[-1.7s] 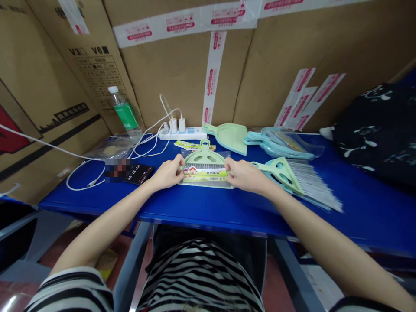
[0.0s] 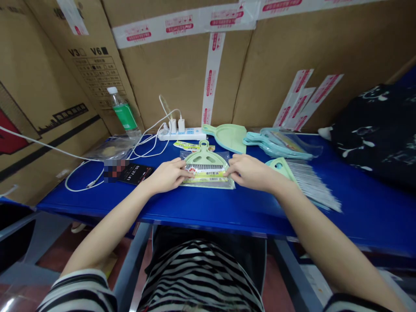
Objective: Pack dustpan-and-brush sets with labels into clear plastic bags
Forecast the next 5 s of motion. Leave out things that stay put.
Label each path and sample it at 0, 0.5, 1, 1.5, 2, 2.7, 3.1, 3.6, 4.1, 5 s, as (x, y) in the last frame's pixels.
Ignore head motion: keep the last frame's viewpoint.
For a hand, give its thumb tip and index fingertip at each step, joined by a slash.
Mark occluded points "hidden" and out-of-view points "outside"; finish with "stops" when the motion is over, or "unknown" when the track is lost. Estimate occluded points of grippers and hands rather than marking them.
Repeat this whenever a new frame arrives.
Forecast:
left hand: (182, 174)/(193, 177) (182, 174)/(182, 174) (177, 173)/(183, 169) (177, 173)/(181, 170) (178, 167)/(179, 168) (179, 172)/(179, 169) (178, 174)/(182, 170) (178, 175)/(183, 170) (178, 175)/(183, 170) (177, 169)/(180, 166)
right hand: (232, 172)/(223, 180) (229, 173)/(226, 178) (230, 176)/(223, 172) (231, 176)/(231, 174) (226, 167)/(235, 169) (223, 167)/(235, 170) (231, 178)/(230, 175) (230, 179)/(227, 173) (231, 179)/(227, 173) (231, 164)/(233, 167)

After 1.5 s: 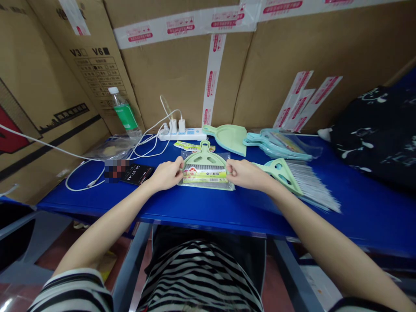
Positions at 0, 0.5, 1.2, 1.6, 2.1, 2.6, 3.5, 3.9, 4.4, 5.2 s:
right hand: (231, 176)/(231, 174) (227, 167)/(235, 170) (223, 167)/(235, 171) (231, 178)/(230, 175) (230, 179)/(228, 173) (231, 179)/(227, 174) (231, 164)/(233, 167) (229, 164)/(233, 169) (229, 180)/(226, 173) (229, 176)/(223, 173)

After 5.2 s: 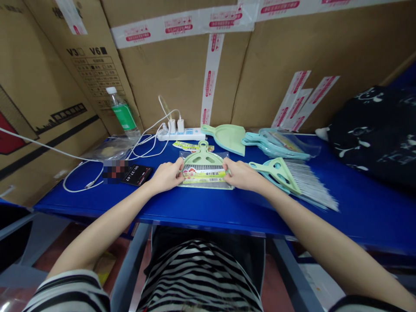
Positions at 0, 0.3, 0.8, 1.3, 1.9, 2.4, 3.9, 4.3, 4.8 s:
bagged green dustpan-and-brush set with label: (203, 169) (203, 168) (204, 168) (204, 168) (204, 169) (205, 168) (203, 167) (205, 164) (200, 160)
left hand: (177, 175)/(181, 171) (177, 174)/(181, 171) (178, 172)/(180, 170) (188, 172)/(182, 170) (195, 178)/(190, 180) (191, 175)/(194, 176) (184, 178)/(182, 181) (195, 184)/(194, 187) (200, 184)/(202, 187)
right hand: (228, 176)/(222, 172) (228, 173)/(223, 172) (225, 164)/(226, 168) (227, 175)/(227, 178) (221, 177)/(226, 180) (225, 173)/(217, 172) (232, 166)/(223, 160) (225, 154)/(223, 146) (204, 175)/(203, 159)

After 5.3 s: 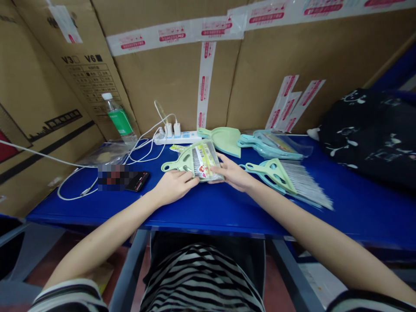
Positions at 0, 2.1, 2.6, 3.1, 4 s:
bagged green dustpan-and-brush set with label: (198, 162) hidden (272, 136) stops
left hand: (193, 180)/(195, 180) (190, 183)/(192, 182) (190, 184)/(192, 184) (198, 187)/(191, 188) (223, 152)/(224, 153)

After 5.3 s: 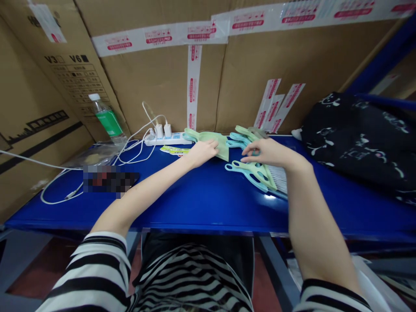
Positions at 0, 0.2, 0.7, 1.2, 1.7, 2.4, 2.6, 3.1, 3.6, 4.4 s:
light green dustpan: (212, 144) (203, 147) (191, 173) (204, 188) stops
light green hand brush with grey bristles: (268, 176) (267, 175) (260, 170) (220, 182) (204, 187) (201, 187) stops
left hand: (212, 150)/(210, 154) (202, 158)/(200, 161) (191, 188)/(187, 193) (206, 209)/(205, 206) (177, 164)/(173, 175) (183, 165)/(178, 174) (182, 167)/(180, 175) (182, 171)/(183, 174) (182, 173)/(184, 175) (179, 176)/(179, 176)
right hand: (238, 160)/(241, 160) (241, 170)/(241, 167) (230, 160)/(230, 161) (193, 172)/(188, 169) (183, 178)/(177, 175) (185, 184)/(176, 171) (185, 187)/(175, 171) (183, 188)/(175, 171) (183, 188)/(174, 172) (185, 189)/(175, 168)

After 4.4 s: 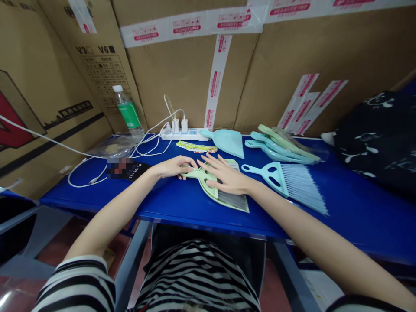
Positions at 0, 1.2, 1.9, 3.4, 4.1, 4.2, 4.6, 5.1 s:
light green dustpan: (224, 185) (213, 182) stops
light green hand brush with grey bristles: (220, 183) (208, 180) stops
left hand: (197, 171)/(197, 171) (188, 173)/(186, 174) (188, 173)/(185, 173) (188, 173)/(186, 173) (189, 173)/(186, 174) (189, 173)/(186, 174) (188, 172)/(186, 174) (186, 172)/(186, 174)
right hand: (203, 185)/(193, 163) (229, 162)/(223, 165) (228, 163)/(224, 167) (220, 165)/(209, 164) (214, 165)/(205, 164) (212, 165)/(204, 163) (209, 166)/(206, 166) (210, 164)/(210, 166)

